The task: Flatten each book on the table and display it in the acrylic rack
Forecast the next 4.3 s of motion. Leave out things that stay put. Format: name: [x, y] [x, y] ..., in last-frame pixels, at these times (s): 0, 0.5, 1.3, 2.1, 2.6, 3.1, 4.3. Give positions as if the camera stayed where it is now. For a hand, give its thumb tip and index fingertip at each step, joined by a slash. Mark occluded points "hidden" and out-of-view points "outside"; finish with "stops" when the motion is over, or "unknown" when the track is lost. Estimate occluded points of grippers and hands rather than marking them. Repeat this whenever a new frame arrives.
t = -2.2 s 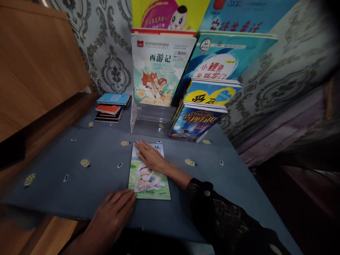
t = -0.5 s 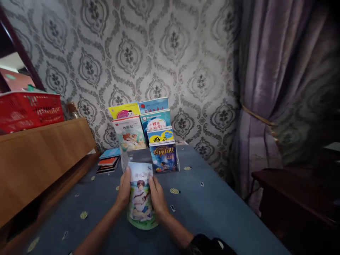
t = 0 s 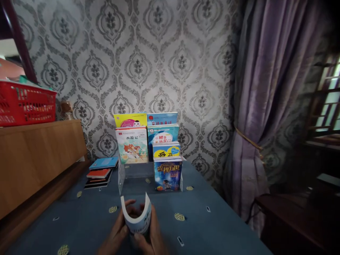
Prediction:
paperback with boy playing guitar on cover: [137, 217] [135, 220] [129, 155] [129, 157] [131, 160] stops
left hand: [128, 218]/[138, 200] [128, 230]/[130, 208] [120, 159]/[118, 154] [121, 160]/[121, 159] [120, 160]/[120, 160] [119, 159]/[119, 160] [121, 163]/[124, 162]

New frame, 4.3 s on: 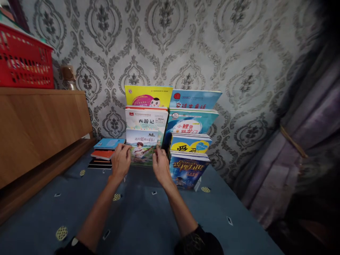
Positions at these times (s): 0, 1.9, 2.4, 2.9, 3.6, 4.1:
blue paperback with girl in straw hat on cover: [109, 143] [109, 142] [109, 141] [104, 150] [90, 215] outside
left hand: [128, 150]/[133, 149] [121, 148]/[122, 146] [117, 145]/[120, 140] [107, 157]/[111, 153] [81, 243]/[105, 224] outside

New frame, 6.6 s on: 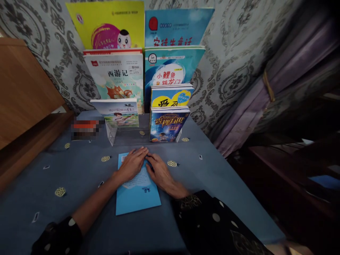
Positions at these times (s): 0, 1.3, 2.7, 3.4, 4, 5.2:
blue paperback with girl in straw hat on cover: [137, 183] [137, 183] [123, 209] [96, 203] [134, 189] [136, 191]
left hand: [143, 158]/[149, 151] [146, 162]/[149, 153] [129, 248]/[151, 233] [131, 200]/[119, 198] [150, 144]/[137, 152] [121, 168]/[125, 162]
right hand: [147, 164]/[141, 158] [148, 153]/[144, 147] [141, 189]/[136, 174] [141, 185]/[136, 181] [149, 187]/[155, 197] [148, 170]/[143, 167]

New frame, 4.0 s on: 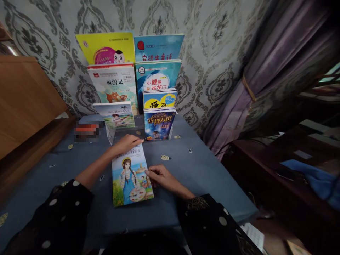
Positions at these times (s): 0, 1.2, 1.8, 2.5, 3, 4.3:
left hand: [144, 139]/[134, 147] [120, 162]/[124, 158] [138, 158]/[143, 154] [140, 155]/[146, 152] [142, 158]/[148, 154] [147, 202]/[155, 197]
right hand: [143, 172]/[149, 182] [143, 163]/[139, 160] [144, 162]/[140, 161] [145, 160]/[140, 158] [147, 154]/[143, 151] [144, 157]/[139, 153]

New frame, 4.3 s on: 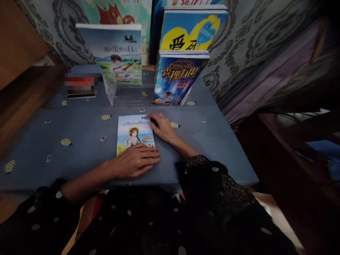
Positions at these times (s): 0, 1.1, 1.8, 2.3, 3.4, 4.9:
blue paperback with girl in straw hat on cover: [135, 137] [135, 137] [135, 137] [135, 137] [130, 128] [130, 127]
left hand: [152, 166]/[161, 161] [147, 167]/[152, 168] [123, 176]/[134, 165] [114, 173]/[123, 167] [137, 140]/[140, 133] [140, 136]/[142, 131]
right hand: [150, 122]/[144, 117] [160, 166]/[148, 155] [147, 174]/[131, 166] [121, 159]/[112, 154] [159, 124]/[153, 122] [159, 126]/[153, 123]

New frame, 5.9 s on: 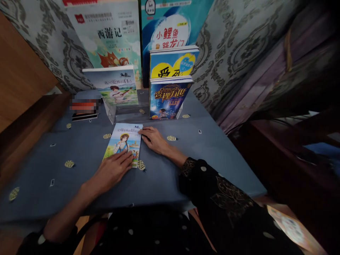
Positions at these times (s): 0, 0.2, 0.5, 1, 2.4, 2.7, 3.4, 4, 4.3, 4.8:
blue paperback with girl in straw hat on cover: [124, 145] [123, 145] [124, 145] [124, 145] [128, 151] [128, 152] [123, 131] [110, 74] [114, 79] [116, 81]
left hand: [130, 164]/[136, 157] [127, 163]/[136, 157] [130, 164]/[135, 159] [136, 138]/[142, 134] [123, 136]/[122, 135] [117, 135]/[120, 132] [112, 134]/[114, 125] [96, 79]/[94, 75] [102, 86]/[101, 83] [102, 87]/[104, 86]
right hand: [143, 137]/[137, 134] [140, 147]/[133, 145] [135, 160]/[128, 157] [137, 165]/[130, 164] [137, 149]/[138, 138] [141, 142]/[145, 133] [142, 136]/[140, 133] [132, 77]/[130, 77] [135, 84]/[132, 83] [136, 89]/[133, 85]

